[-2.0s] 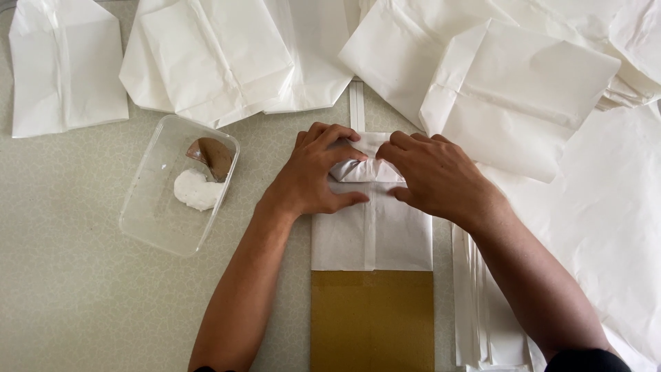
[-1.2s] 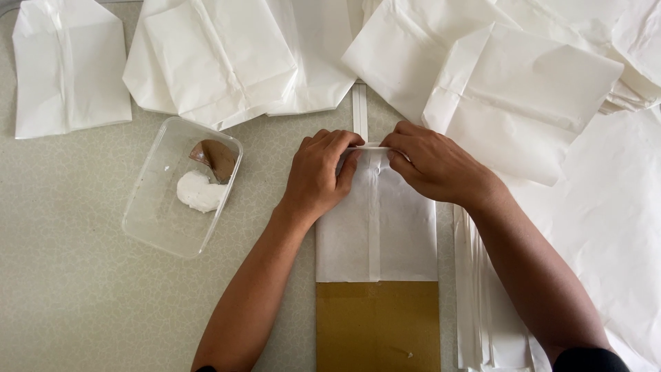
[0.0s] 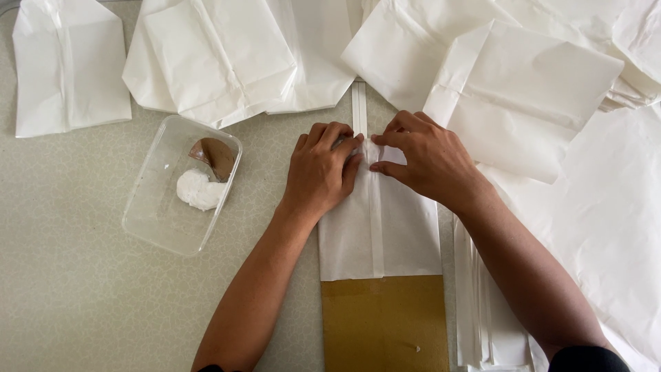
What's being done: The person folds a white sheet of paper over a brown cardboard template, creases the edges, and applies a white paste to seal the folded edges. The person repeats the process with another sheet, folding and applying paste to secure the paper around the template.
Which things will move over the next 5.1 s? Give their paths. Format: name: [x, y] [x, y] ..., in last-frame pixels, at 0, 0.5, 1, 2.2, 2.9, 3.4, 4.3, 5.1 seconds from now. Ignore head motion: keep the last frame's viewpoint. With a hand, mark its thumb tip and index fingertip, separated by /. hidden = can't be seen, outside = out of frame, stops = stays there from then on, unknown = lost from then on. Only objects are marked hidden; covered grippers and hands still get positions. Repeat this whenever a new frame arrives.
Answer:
brown cardboard template: [382, 291] [381, 291] [380, 293] [378, 306] [383, 310] [383, 305] stops
left hand: [358, 154]/[359, 146] [362, 159]/[359, 139] [363, 159]/[356, 140] [350, 148]/[343, 136] [358, 148]/[351, 140] [361, 150]/[355, 135] [352, 144]/[352, 121] [358, 150]/[360, 136]
right hand: [379, 164]/[379, 145] [374, 162]/[378, 135] [372, 164]/[376, 136] [375, 149]/[377, 151] [375, 154]/[373, 162] [385, 140]/[385, 158] [381, 145]/[377, 145] [386, 128]/[383, 134]

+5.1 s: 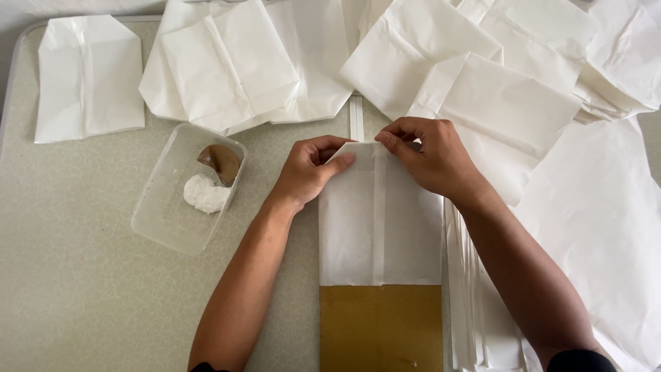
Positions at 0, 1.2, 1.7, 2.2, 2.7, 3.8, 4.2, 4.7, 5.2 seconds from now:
brown cardboard template: [380, 300] [380, 301] [379, 297] [363, 287] [422, 239] [442, 40] [448, 34] [439, 63] [427, 82]
folded white paper bag: [380, 215] [381, 216] [379, 211] [361, 198] [350, 152] [365, 131] [385, 126] [382, 138] [391, 166]
left hand: [356, 157]/[358, 143] [356, 157]/[359, 144] [350, 153]/[353, 139] [318, 129]/[321, 119] [295, 125]/[290, 116] [331, 194]/[338, 167] [352, 207]/[357, 182] [360, 219]/[359, 214] [373, 253]/[360, 231]
right hand: [382, 136]/[380, 141] [398, 122]/[396, 127] [402, 119]/[395, 121] [395, 136]/[398, 122] [416, 163]/[430, 152] [532, 48]/[550, 32] [505, 58]/[498, 34] [495, 52]/[476, 48] [502, 52]/[501, 49]

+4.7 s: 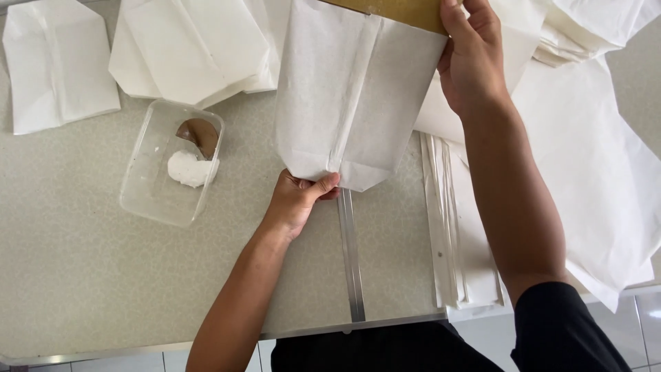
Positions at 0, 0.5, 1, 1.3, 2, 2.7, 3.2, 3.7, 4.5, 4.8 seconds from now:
brown cardboard template: [398, 10] [390, 30] [394, 38] [381, 93] [352, 210] [358, 215] [359, 219] stops
folded white paper bag: [353, 95] [364, 123] [372, 172] [361, 186] [356, 80] [356, 35] [338, 33] [342, 36] [322, 20] [324, 18]
left hand: [338, 177]/[338, 173] [353, 207]/[341, 189] [342, 205]/[336, 181] [327, 213]/[330, 193] [314, 143]/[314, 122] [318, 102]/[315, 78] [339, 115]/[329, 97] [339, 118]/[323, 122] [329, 106]/[324, 100] [311, 100]/[318, 98]

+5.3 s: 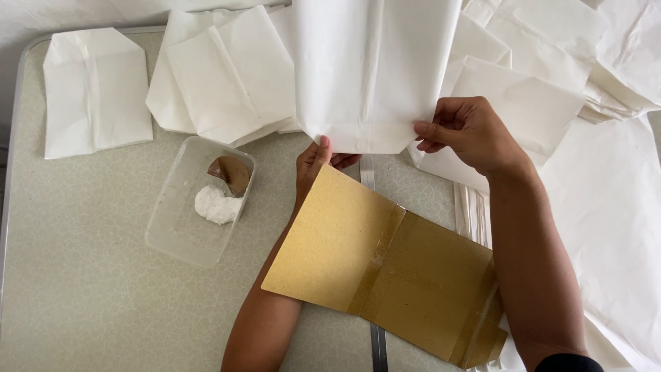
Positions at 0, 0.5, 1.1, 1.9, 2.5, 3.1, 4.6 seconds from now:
brown cardboard template: [382, 263] [383, 264] [379, 231] [363, 199] [360, 194] stops
folded white paper bag: [372, 64] [404, 51] [404, 45] stops
folded white paper bag: [511, 116] [511, 116] [511, 116] [511, 116] [511, 116] [551, 135] [540, 137]
flat white paper sheet: hidden hidden hidden hidden [613, 291] [623, 283] [399, 298]
left hand: [323, 141]/[340, 131] [312, 132]/[339, 126] [311, 126]/[344, 122] [332, 133]/[301, 101] [486, 236]/[494, 210] [496, 242]/[489, 178] [319, 166]/[326, 161]
right hand: [415, 126]/[417, 125] [426, 99]/[435, 126] [391, 169]/[384, 160] [470, 140]/[474, 106] [514, 231]/[525, 195] [492, 226]/[508, 201] [404, 137]/[417, 132]

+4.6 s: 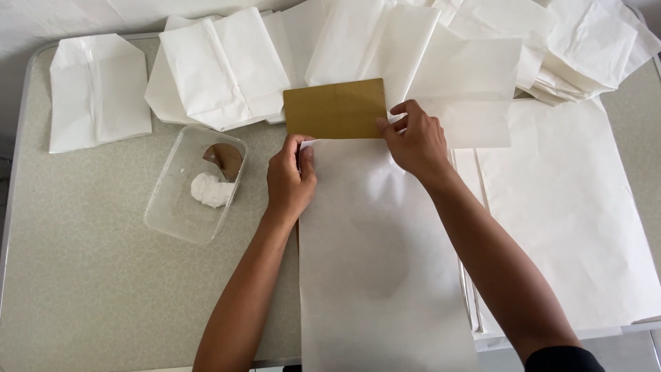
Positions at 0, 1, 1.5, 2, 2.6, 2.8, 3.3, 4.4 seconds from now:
brown cardboard template: [336, 116] [336, 116] [336, 116] [336, 116] [361, 141] [356, 145] [381, 107] [369, 119]
flat white paper sheet: [380, 258] [370, 203] [375, 141] [408, 247] [392, 236] [391, 240] [390, 238] [393, 252]
left hand: [305, 148]/[311, 144] [267, 130]/[270, 133] [244, 139]/[262, 142] [261, 136]/[323, 140] [323, 192]/[307, 153] [380, 219]/[376, 181] [376, 220]/[382, 190] [337, 129]/[325, 142]
right hand: [381, 121]/[394, 117] [418, 95]/[430, 95] [460, 95]/[460, 93] [405, 161]/[417, 150] [377, 131]/[412, 91] [376, 140]/[410, 90] [427, 69]/[449, 37] [436, 36]/[438, 48]

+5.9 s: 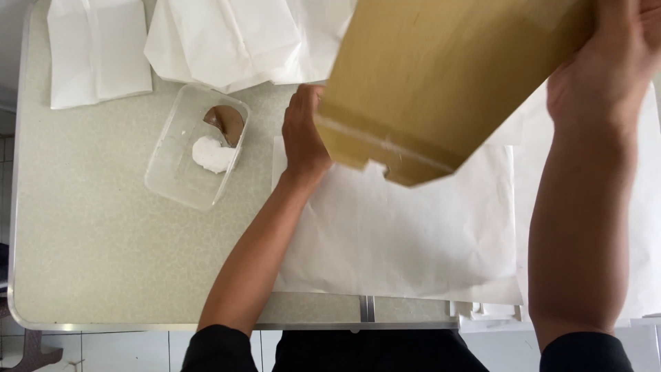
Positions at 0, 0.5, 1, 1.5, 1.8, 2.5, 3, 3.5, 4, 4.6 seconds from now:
brown cardboard template: [449, 62] [376, 114] [372, 140] [371, 147] [386, 137] [368, 144] [365, 147] [368, 139] stops
folded white paper bag: [510, 29] [510, 29] [510, 29] [510, 29] [510, 29] [510, 29] [514, 44] [514, 37] stops
flat white paper sheet: [395, 217] [297, 221] [297, 209] [297, 201] [312, 205] [360, 215] [360, 215] [366, 212] [377, 203] [387, 202]
left hand: [340, 129]/[325, 110] [311, 143]/[315, 129] [294, 121]/[306, 109] [309, 118]/[306, 118] [309, 153]/[311, 119] [362, 166]/[354, 127] [385, 191]/[383, 146] [390, 183]/[387, 142] [388, 180]/[387, 139] [349, 169]/[328, 108]
right hand: outside [419, 86]/[425, 73] [402, 118]/[410, 100] [399, 128]/[428, 100] [415, 114]/[442, 80] [423, 113]/[426, 93] [446, 99]/[447, 69] [443, 149]/[443, 125] [458, 133]/[458, 140] [465, 133]/[467, 118]

